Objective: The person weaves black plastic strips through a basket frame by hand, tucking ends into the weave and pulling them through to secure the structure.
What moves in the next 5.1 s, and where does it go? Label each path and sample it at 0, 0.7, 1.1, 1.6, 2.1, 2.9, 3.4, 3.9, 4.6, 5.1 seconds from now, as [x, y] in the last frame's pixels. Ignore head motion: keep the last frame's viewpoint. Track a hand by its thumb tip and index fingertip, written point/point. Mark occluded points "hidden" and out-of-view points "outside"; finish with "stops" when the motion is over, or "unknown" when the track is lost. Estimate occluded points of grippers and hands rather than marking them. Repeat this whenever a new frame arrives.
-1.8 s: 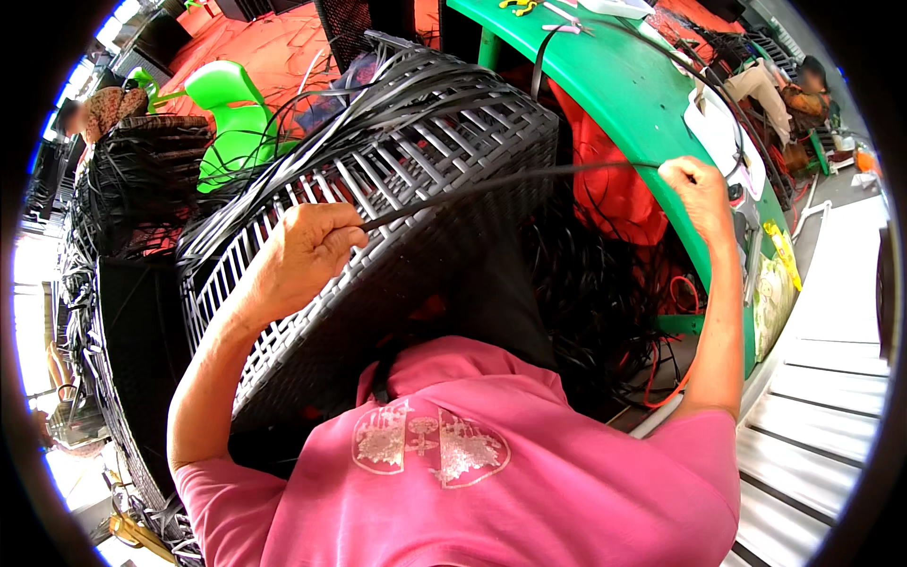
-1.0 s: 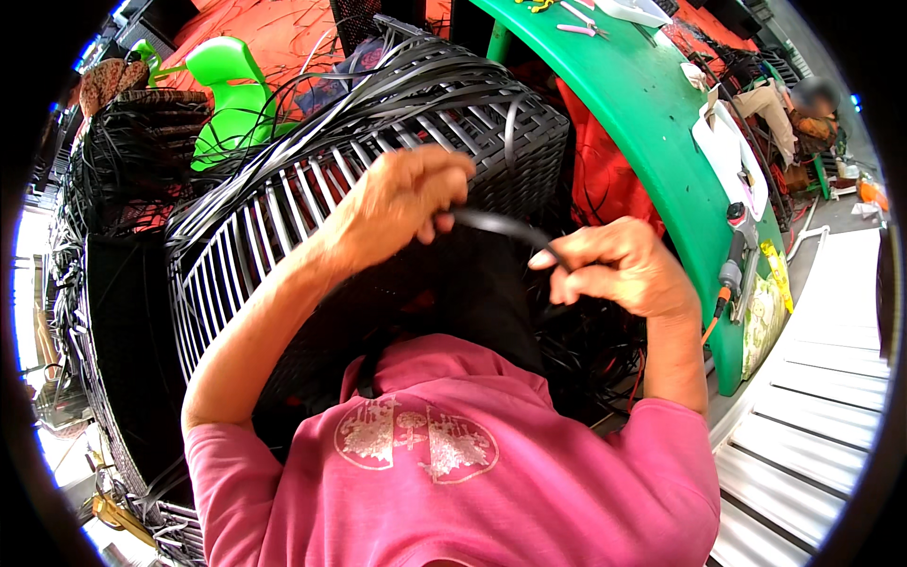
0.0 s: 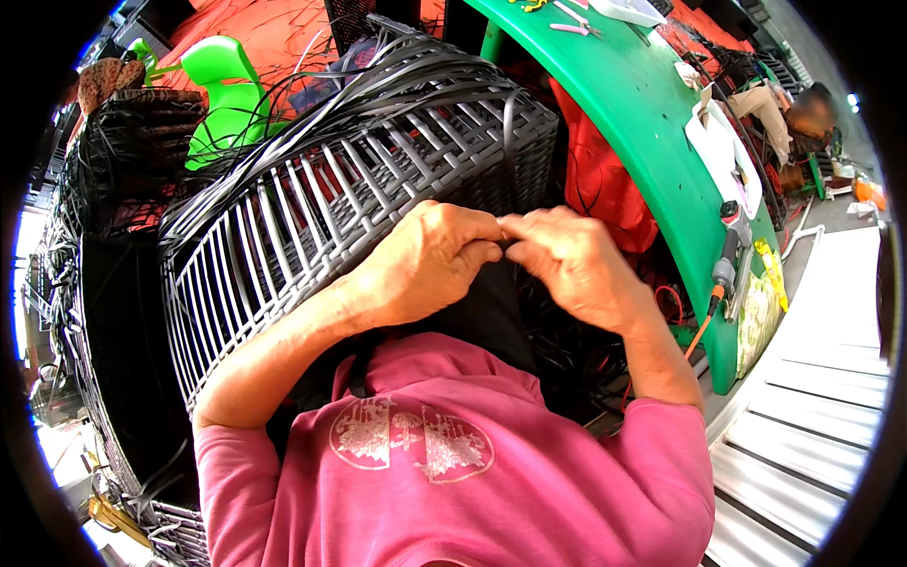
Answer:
black plastic weaving strip: [505, 238] [628, 156] [623, 143] [622, 149] [593, 145] [511, 130] [520, 144] [513, 144] [505, 154] [423, 128]
left hand: [487, 248]/[486, 255] [493, 116]/[487, 109] [501, 114]/[496, 112] [501, 114]/[498, 107] [502, 114]/[491, 110] [483, 78]/[488, 85] [467, 135]/[467, 127] [470, 99]/[467, 102] [430, 152]/[427, 149] [417, 133]/[419, 134]
right hand: [516, 244]/[509, 218] [570, 77]/[571, 75] [558, 73]/[562, 71] [542, 69]/[540, 63] [528, 98]/[531, 99] [492, 91]/[491, 88] [511, 104]/[507, 99] [491, 98]/[484, 91] [473, 126]/[469, 123] [417, 128]/[411, 121]

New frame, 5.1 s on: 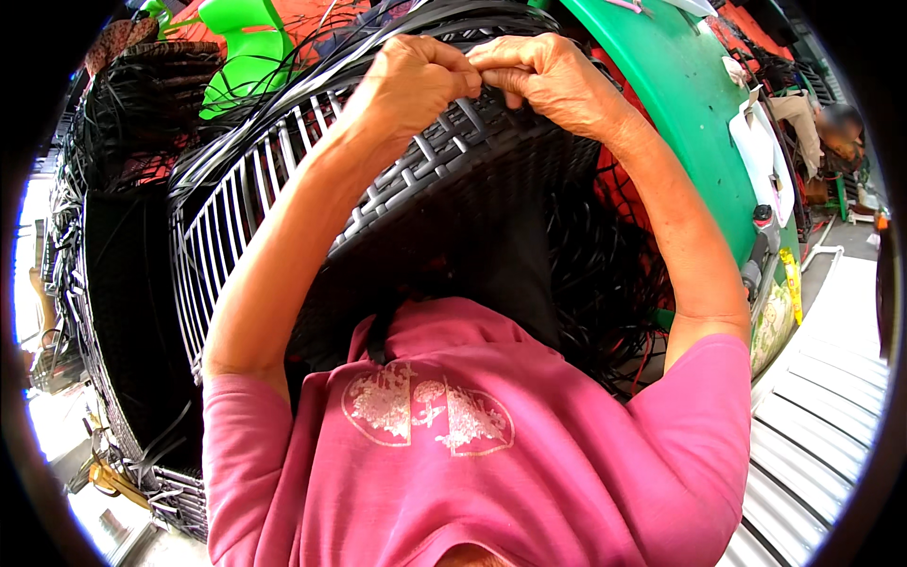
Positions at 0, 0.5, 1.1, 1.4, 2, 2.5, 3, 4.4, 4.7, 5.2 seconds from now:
black plastic weaving strip: [479, 78] [461, 111] [419, 102] [427, 144] [347, 148] [342, 171] [332, 204] [292, 219] [293, 231] [271, 254]
left hand: [472, 83]/[473, 84] [433, 133]/[431, 121] [408, 98]/[402, 105] [390, 159]/[395, 145] [335, 152]/[337, 150] [345, 185]/[345, 178] [300, 211]/[301, 202] [278, 233]/[278, 226] [290, 238]/[290, 231] [251, 261]/[251, 251]
right hand: [474, 78]/[465, 69] [490, 94]/[482, 89] [423, 109]/[412, 109] [428, 130]/[428, 126] [362, 149]/[364, 147] [347, 163]/[346, 154] [332, 188]/[335, 183] [297, 216]/[301, 208] [294, 227]/[295, 216] [269, 248]/[271, 236]

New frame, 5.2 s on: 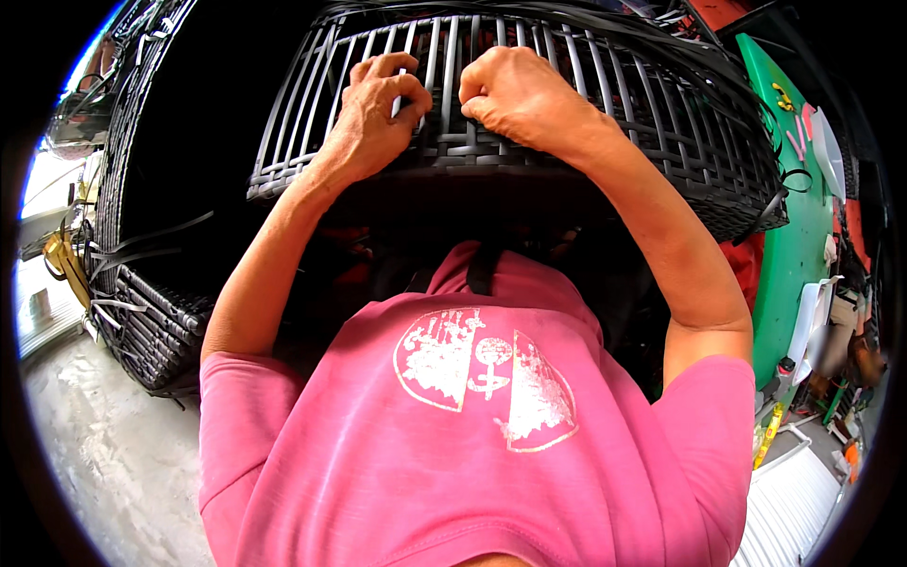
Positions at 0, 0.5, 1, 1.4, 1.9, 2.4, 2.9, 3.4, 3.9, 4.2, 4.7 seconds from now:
black plastic weaving strip: [456, 116] [447, 109] [409, 85] [405, 113] [362, 92] [358, 118] [336, 130] [292, 112] [299, 140] [282, 141] [506, 114]
left hand: [425, 108]/[430, 99] [441, 115]/[434, 117] [394, 79]/[396, 84] [393, 124]/[404, 110] [352, 83]/[353, 88] [354, 124]/[354, 119] [308, 131]/[316, 122] [291, 115]/[286, 124] [288, 145]/[294, 140] [272, 135]/[278, 138] [209, 162]/[217, 156]
right hand: [467, 109]/[470, 100] [459, 102]/[459, 99] [408, 94]/[402, 89] [415, 112]/[423, 108] [368, 100]/[370, 104] [363, 114]/[366, 109] [340, 121]/[352, 118] [299, 117]/[301, 108] [296, 138]/[304, 130] [291, 135]/[299, 119] [684, 154]/[685, 149]

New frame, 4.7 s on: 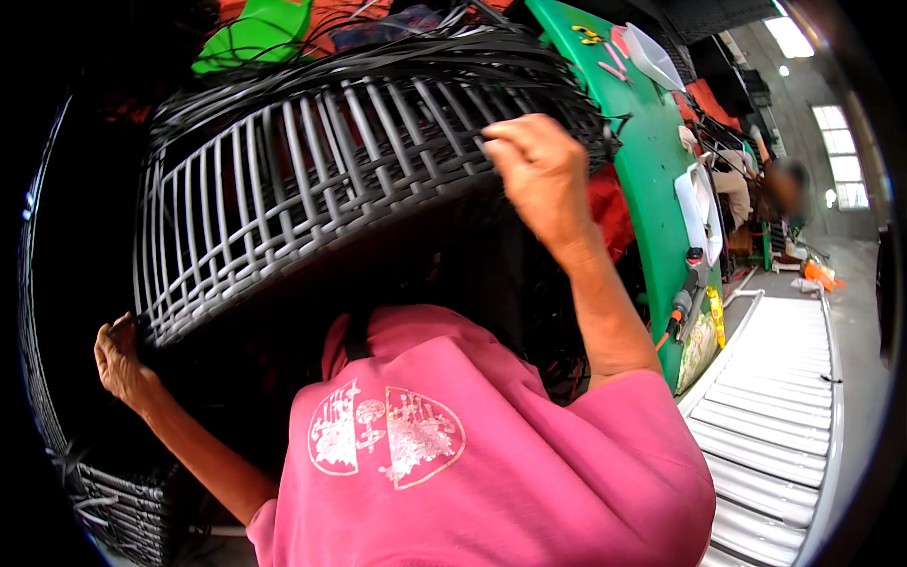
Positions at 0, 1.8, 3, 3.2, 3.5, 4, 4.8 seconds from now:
black plastic weaving strip: [326, 186] [378, 160] [368, 160] [382, 154] [389, 140] [385, 142] [609, 132]
left hand: [102, 334]/[106, 325] [73, 381]/[71, 410] [502, 123]/[495, 118] [533, 111]/[528, 108] [546, 124]/[531, 117] [549, 124]/[539, 124] [585, 123]/[589, 116]
right hand: [499, 142]/[498, 137] [615, 113]/[608, 104] [604, 127]/[601, 123] [616, 107]/[618, 109] [606, 133]/[613, 140] [613, 109]/[609, 91] [651, 138]/[630, 134]

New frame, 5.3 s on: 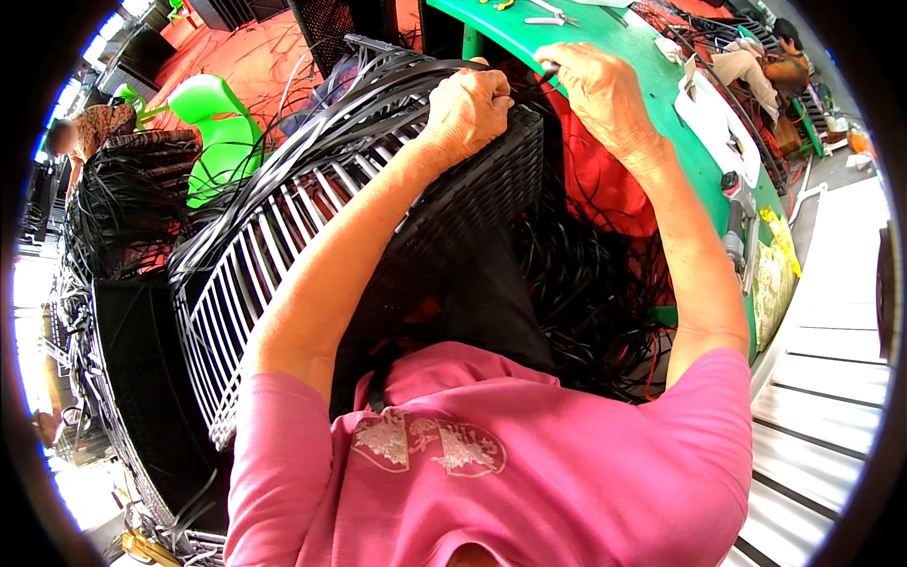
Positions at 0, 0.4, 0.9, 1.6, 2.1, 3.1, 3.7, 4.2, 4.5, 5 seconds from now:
black plastic weaving strip: [536, 84] [529, 80] [530, 91] [519, 65] [526, 78] [527, 74] [533, 81] [541, 89] [530, 82] [490, 92]
left hand: [508, 100]/[500, 93] [492, 94]/[501, 90] [517, 94]/[528, 96] [507, 59]/[508, 66] [488, 29]/[479, 32] [478, 106]/[471, 96] [482, 108]/[475, 108] [477, 106]/[482, 105] [481, 107]/[477, 104] [475, 105]/[476, 100]
right hand: [562, 65]/[545, 57] [562, 56]/[546, 49] [545, 93]/[546, 88] [537, 49]/[518, 41] [523, 38]/[531, 34] [552, 40]/[526, 31] [568, 72]/[541, 64] [584, 90]/[567, 74] [574, 83]/[542, 60] [503, 78]/[511, 78]

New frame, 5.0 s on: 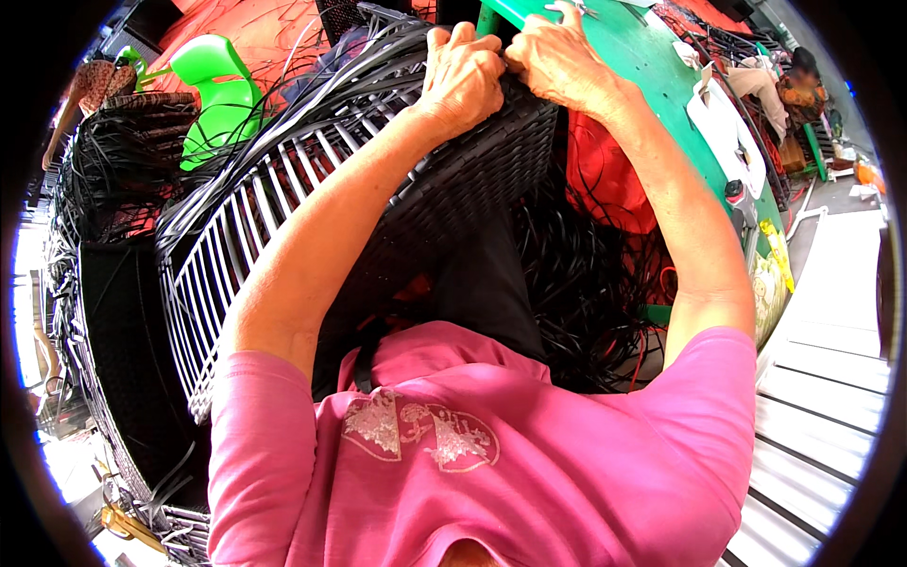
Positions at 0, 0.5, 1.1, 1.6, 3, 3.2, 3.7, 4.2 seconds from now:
black plastic weaving strip: [507, 71] [505, 83] [279, 251] [253, 287] [263, 281] [262, 281] [250, 294] [298, 243]
left hand: [491, 81]/[492, 77] [480, 102]/[501, 93] [144, 353]/[145, 342] [181, 401]/[197, 393] [188, 387]/[190, 387] [185, 378]/[189, 382] [155, 436]/[158, 437] [184, 372]/[185, 369]
right hand: [523, 59]/[531, 59] [536, 77]/[523, 79] [605, 79]/[611, 73] [537, 59]/[569, 49] [538, 65]/[566, 55] [537, 66]/[564, 55] [544, 64]/[576, 51] [570, 78]/[591, 70]

